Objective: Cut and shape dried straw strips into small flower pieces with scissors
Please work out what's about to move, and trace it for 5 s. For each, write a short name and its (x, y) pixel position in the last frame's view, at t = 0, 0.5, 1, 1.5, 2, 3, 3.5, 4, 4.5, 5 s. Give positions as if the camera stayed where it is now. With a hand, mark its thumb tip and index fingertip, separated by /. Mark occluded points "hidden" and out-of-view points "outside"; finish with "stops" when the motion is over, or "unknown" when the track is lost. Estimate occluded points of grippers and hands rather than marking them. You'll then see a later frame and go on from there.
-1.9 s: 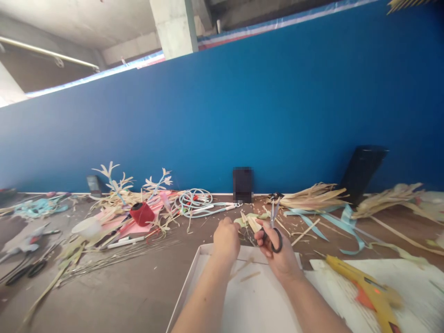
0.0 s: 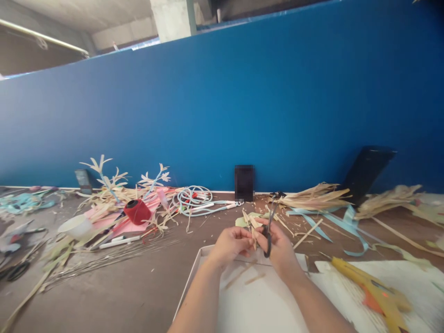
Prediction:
black-handled scissors: (268, 231) (255, 242) (253, 245) (254, 243) (253, 242) (251, 246) (251, 244) stops
short dried straw strip: (253, 235) (235, 219) (236, 219) (235, 218) (234, 218) (231, 217) (230, 218) (234, 217) (237, 222) (240, 223)
left hand: (256, 240)/(254, 241) (236, 221)/(235, 222) (238, 221)/(236, 222) (237, 221)/(234, 221) (236, 221)/(233, 221) (232, 217)/(232, 219) (232, 217)/(231, 219) (235, 220)/(232, 219) (239, 222)/(235, 224) (242, 224)/(240, 227)
right hand: (255, 233)/(257, 220) (247, 245)/(241, 238) (245, 247)/(239, 239) (245, 247)/(240, 240) (244, 247)/(240, 240) (241, 252)/(239, 243) (242, 250)/(240, 241) (243, 250)/(239, 241) (244, 246)/(240, 237) (244, 244)/(241, 235)

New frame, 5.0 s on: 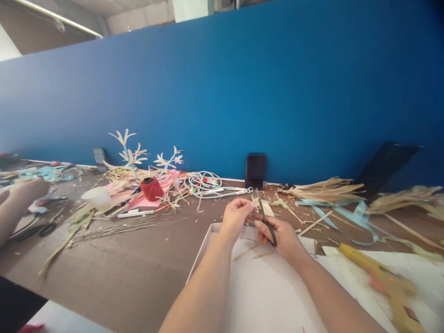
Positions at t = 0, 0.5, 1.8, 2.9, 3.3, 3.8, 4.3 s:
short dried straw strip: (253, 203) (252, 202) (245, 197) stops
left hand: (255, 203)/(252, 206) (255, 203)/(252, 207) (248, 198)/(247, 200) (247, 197)/(244, 200) stops
right hand: (257, 221)/(251, 215) (255, 223)/(250, 216) (256, 225)/(250, 220) (254, 228)/(248, 223) stops

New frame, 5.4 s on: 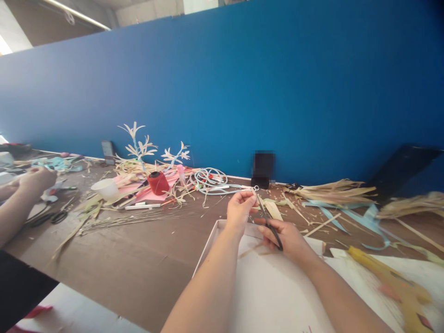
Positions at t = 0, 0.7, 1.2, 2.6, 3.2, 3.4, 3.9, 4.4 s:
black-handled scissors: (267, 222) (267, 222) (268, 222) (273, 216) (274, 216) (274, 217) (271, 220) (270, 222)
left hand: (257, 197)/(253, 195) (257, 196)/(253, 191) (260, 199)/(257, 190) (261, 199)/(258, 193) (259, 202)/(253, 205) (257, 201)/(252, 203) (258, 198)/(250, 196) (256, 196)/(254, 197)
right hand: (259, 226)/(255, 221) (259, 226)/(256, 222) (260, 226)/(256, 221) (265, 218)/(260, 215) (266, 217)/(261, 215) (266, 218)/(261, 215) (263, 223)/(257, 220) (262, 225)/(256, 221)

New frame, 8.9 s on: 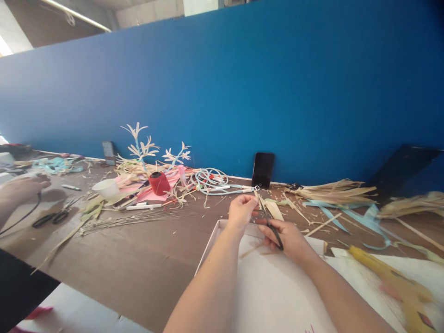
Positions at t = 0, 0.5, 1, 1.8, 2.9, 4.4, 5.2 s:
black-handled scissors: (268, 222) (268, 222) (268, 221) (290, 211) (286, 213) (302, 211) (290, 218)
short dried straw strip: (258, 197) (259, 198) (259, 199) (266, 204) (268, 210) hidden hidden
left hand: (258, 198)/(257, 201) (260, 200)/(259, 202) (260, 201)/(259, 203) (268, 204)/(264, 205) (271, 206)/(267, 205) (250, 217)/(250, 220) (249, 223)/(252, 222)
right hand: (260, 226)/(257, 222) (260, 225)/(257, 225) (260, 225)/(256, 222) (278, 213)/(276, 203) (274, 216)/(271, 206) (289, 209)/(286, 203) (279, 213)/(278, 210)

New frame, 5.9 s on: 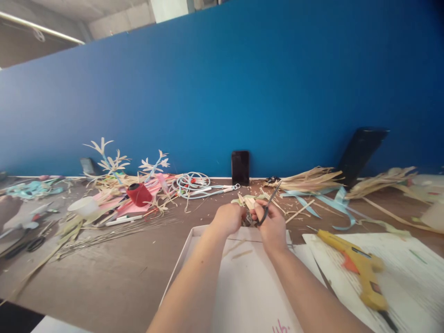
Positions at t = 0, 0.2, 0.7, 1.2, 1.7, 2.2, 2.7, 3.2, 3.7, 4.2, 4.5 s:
black-handled scissors: (267, 205) (267, 206) (265, 207) (265, 208) (274, 205) (272, 205) (261, 206) (255, 208) (264, 206) stops
short dried straw strip: hidden hidden hidden hidden hidden hidden (248, 205) (242, 213) (248, 212) stops
left hand: (240, 220)/(244, 220) (240, 221)/(241, 223) (233, 217)/(237, 214) (222, 225)/(225, 227) (249, 221)/(247, 221) (248, 216)/(246, 217) (236, 207)/(235, 204) (244, 216)/(241, 213) (240, 212)/(240, 202) (246, 218)/(246, 219) (246, 218)/(245, 220)
right hand: (254, 202)/(256, 200) (254, 202)/(255, 200) (254, 203)/(255, 201) (254, 205)/(254, 203) (265, 200)/(262, 201) (263, 201)/(261, 200) (248, 207)/(252, 201) (242, 213)/(247, 201) (251, 208)/(255, 198) stops

